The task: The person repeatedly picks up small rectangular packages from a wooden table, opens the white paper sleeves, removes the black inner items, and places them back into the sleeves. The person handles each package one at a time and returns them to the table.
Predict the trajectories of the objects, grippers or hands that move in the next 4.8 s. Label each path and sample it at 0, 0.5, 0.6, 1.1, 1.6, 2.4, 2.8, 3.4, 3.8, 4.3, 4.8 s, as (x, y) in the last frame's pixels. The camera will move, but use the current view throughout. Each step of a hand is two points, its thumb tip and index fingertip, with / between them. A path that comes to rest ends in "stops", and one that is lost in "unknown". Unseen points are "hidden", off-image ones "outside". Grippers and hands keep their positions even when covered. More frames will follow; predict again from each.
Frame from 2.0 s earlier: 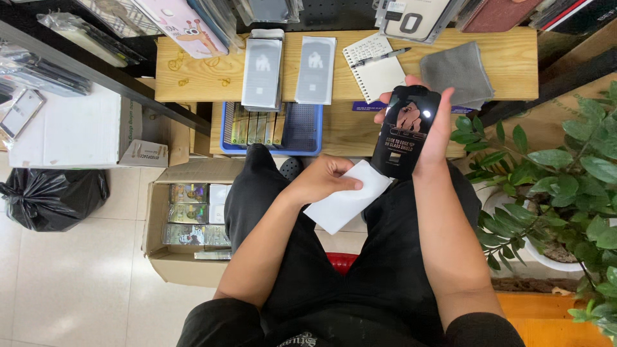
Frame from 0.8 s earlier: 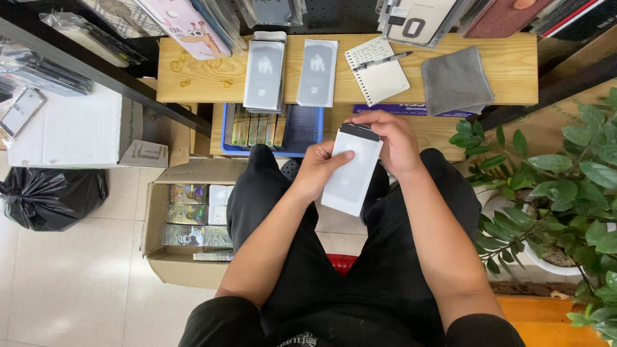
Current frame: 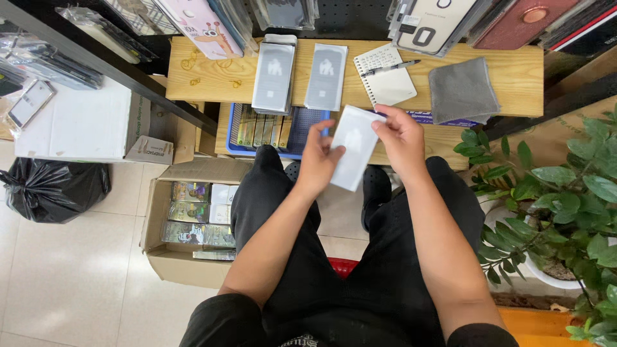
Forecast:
white paper sleeve: (354, 147) (271, 76) stops
white paper sleeve: (326, 77) (326, 77) (326, 77) (326, 77) (326, 72) (371, 137) (364, 141) (372, 152) (384, 165) (377, 181) (371, 191)
black screen protector: hidden hidden hidden hidden hidden hidden hidden (383, 115) (403, 120) (398, 132) (421, 137)
left hand: (341, 147)/(334, 121) (282, 79)/(266, 71) (288, 81)/(265, 67) (307, 81)/(292, 58) (334, 100)/(317, 76) (364, 151)/(360, 147) (369, 154)/(364, 152) (370, 160)/(369, 161) (376, 186)/(373, 169) (374, 176)/(388, 158) (371, 172)/(407, 182)
right hand: (372, 127)/(373, 111) (354, 138)/(351, 128) (351, 140)/(347, 130) (347, 144)/(343, 134) (347, 146)/(344, 137) (373, 117)/(376, 112) (364, 127)/(368, 121) (397, 112)/(394, 114) (412, 110)/(414, 116) (426, 112)/(388, 107) (486, 102)/(445, 89)

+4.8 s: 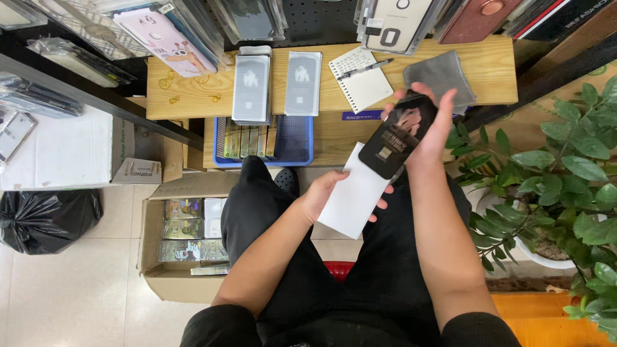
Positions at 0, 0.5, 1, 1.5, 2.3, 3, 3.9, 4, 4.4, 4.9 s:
white paper sleeve: (354, 193) (334, 206) (321, 195) (316, 192) (297, 184) (282, 172) (281, 172) (283, 172) (310, 189) (312, 187)
black screen protector: (398, 135) (347, 171) (331, 157) (323, 151) (302, 141) (293, 137) (293, 136) (296, 136) (325, 154) (322, 151)
left hand: (352, 175)/(389, 181) (332, 152)/(367, 159) (311, 139)/(354, 150) (304, 140)/(333, 140) (278, 132)/(311, 123) (269, 124)/(306, 123) (266, 127)/(303, 118) (268, 128)/(307, 121) (302, 142)/(334, 145) (303, 132)/(334, 133)
right hand: (456, 95)/(416, 87) (362, 129)/(341, 128) (375, 147)/(360, 102) (335, 170)/(326, 126) (323, 189)/(306, 150) (294, 207)/(278, 175) (308, 207)/(288, 175) (304, 206)/(285, 175) (338, 167)/(318, 129) (316, 176)/(304, 137)

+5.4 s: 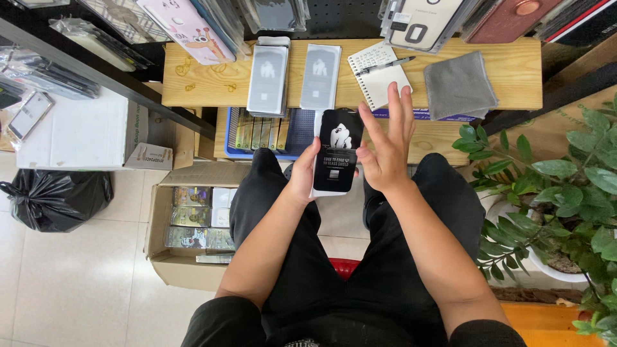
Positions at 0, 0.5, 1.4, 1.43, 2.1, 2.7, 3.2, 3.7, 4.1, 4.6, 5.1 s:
white paper sleeve: (326, 189) (324, 189) (315, 167) (315, 167) (309, 163) (308, 147) (312, 148) (305, 142) (313, 144) (321, 148) (333, 157)
black screen protector: (337, 150) (335, 150) (307, 130) (307, 130) (297, 126) (303, 122) (309, 125) (313, 130) (322, 134) (330, 141) (343, 149)
left hand: (320, 131)/(354, 138) (319, 127)/(350, 138) (294, 122)/(307, 120) (293, 121)/(307, 119) (276, 119)/(302, 101) (276, 115)/(314, 106) (290, 118)/(311, 112) (298, 121)/(306, 111) (321, 130)/(319, 117) (325, 133)/(325, 120) (347, 178)/(340, 111)
right hand: (357, 152)/(358, 105) (354, 154)/(361, 103) (333, 193)/(318, 151) (332, 193)/(318, 152) (334, 187)/(324, 150) (334, 181)/(327, 140) (328, 192)/(317, 152) (340, 195)/(325, 156) (343, 206)/(320, 171) (353, 200)/(325, 170) (372, 180)/(336, 160)

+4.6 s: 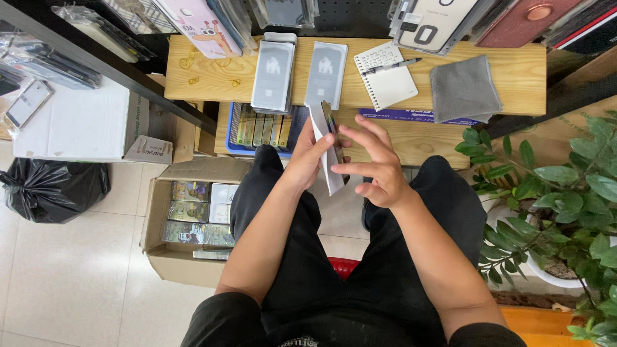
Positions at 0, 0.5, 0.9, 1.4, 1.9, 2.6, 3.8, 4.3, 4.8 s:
white paper sleeve: (326, 147) (338, 157) (348, 166) (342, 160) (327, 148) (330, 149) stops
black screen protector: (335, 141) (350, 149) (362, 159) (381, 147) (394, 147) stops
left hand: (331, 132)/(331, 119) (352, 178)/(347, 110) (366, 192)/(361, 124) (361, 167)/(358, 124) (336, 151)/(334, 115) (339, 152)/(338, 120) (342, 154)/(343, 125) stops
right hand: (360, 200)/(331, 169) (380, 181)/(342, 159) (365, 152)/(361, 122) (397, 129)/(387, 99) (428, 127)/(404, 98) (423, 127)/(398, 99) stops

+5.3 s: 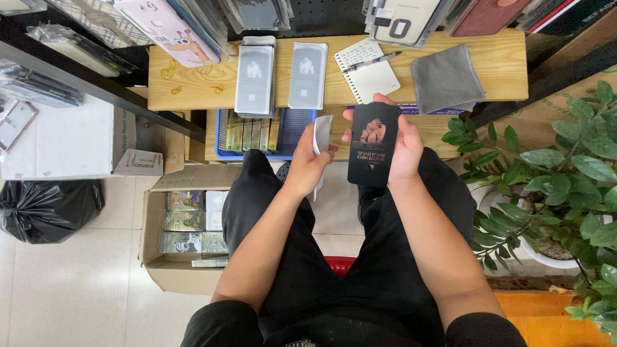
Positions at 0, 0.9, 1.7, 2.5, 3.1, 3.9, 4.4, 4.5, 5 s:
white paper sleeve: (322, 150) (323, 150) (324, 151) (339, 173) (337, 197) (300, 177) (329, 190) (324, 186) (301, 177)
black screen protector: (373, 145) (372, 145) (370, 142) (352, 147) (344, 150) (297, 123) (335, 142) (329, 136) (302, 123)
left hand: (329, 154)/(328, 122) (331, 152)/(328, 125) (330, 152)/(328, 123) (348, 146)/(351, 129) (321, 142)/(354, 129) (275, 120)/(313, 113) (319, 136)/(344, 139) (310, 128)/(339, 129) (280, 121)/(315, 112)
right hand: (404, 121)/(378, 96) (400, 122)/(374, 97) (399, 116)/(372, 93) (345, 128)/(361, 104) (369, 145)/(361, 105) (307, 204)/(293, 173) (324, 166)/(319, 124) (318, 174)/(308, 137) (308, 200)/(293, 173)

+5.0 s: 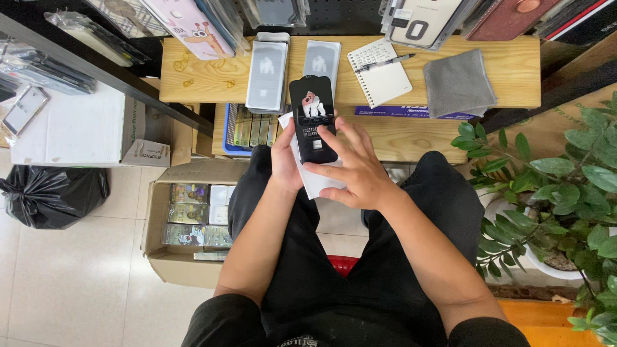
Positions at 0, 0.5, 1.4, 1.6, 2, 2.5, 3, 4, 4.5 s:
white paper sleeve: (310, 173) (325, 179) (346, 169) (346, 178) (351, 190) (360, 200) (345, 170) (300, 83) (268, 69)
black screen protector: (314, 120) (321, 125) (416, 135) (415, 135) (399, 143) (394, 139) (354, 131) hidden hidden
left hand: (292, 117)/(327, 109) (300, 116)/(338, 117) (357, 150)/(359, 156) (366, 166)/(362, 167) (371, 182)/(364, 183) (377, 183)/(371, 186) (354, 148)/(352, 151) (316, 115)/(299, 87) (287, 85)/(266, 67)
right hand: (318, 196)/(304, 169) (360, 139)/(360, 107) (474, 105)/(427, 83) (480, 106)/(430, 80) (445, 106)/(395, 93) (447, 106)/(404, 94) (376, 122)/(353, 117) (369, 116)/(376, 99) (351, 129)/(348, 122)

